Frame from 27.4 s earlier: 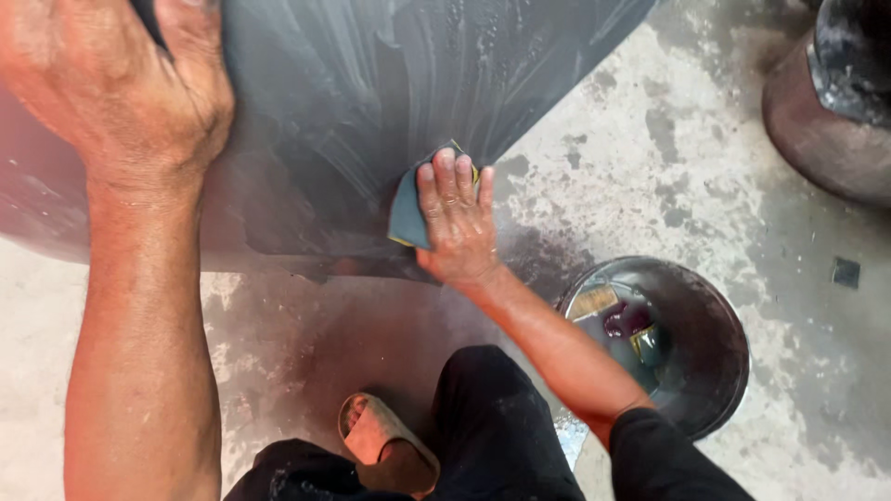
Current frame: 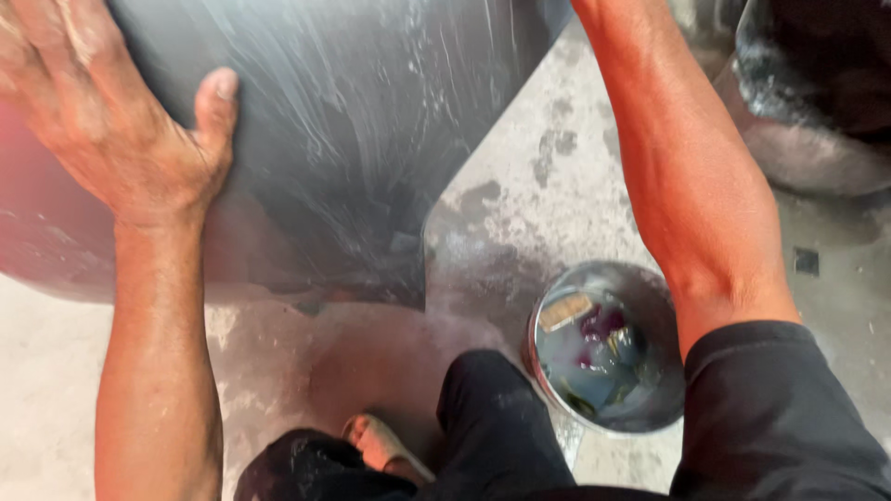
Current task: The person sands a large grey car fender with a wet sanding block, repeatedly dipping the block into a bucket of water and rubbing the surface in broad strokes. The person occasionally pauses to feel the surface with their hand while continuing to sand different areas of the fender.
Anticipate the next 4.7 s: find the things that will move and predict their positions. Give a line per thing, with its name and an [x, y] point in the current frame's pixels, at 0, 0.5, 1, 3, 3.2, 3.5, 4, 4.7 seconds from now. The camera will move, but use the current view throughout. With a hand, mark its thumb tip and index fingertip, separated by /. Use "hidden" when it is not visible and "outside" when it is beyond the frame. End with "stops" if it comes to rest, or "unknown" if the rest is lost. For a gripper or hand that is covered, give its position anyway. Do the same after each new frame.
grey and yellow sandpaper pad: hidden hidden [489, 71] [650, 75] [622, 215] [594, 274] [573, 286] [588, 293]
left hand: [228, 82]/outside [228, 81]/outside [205, 90]/outside unknown

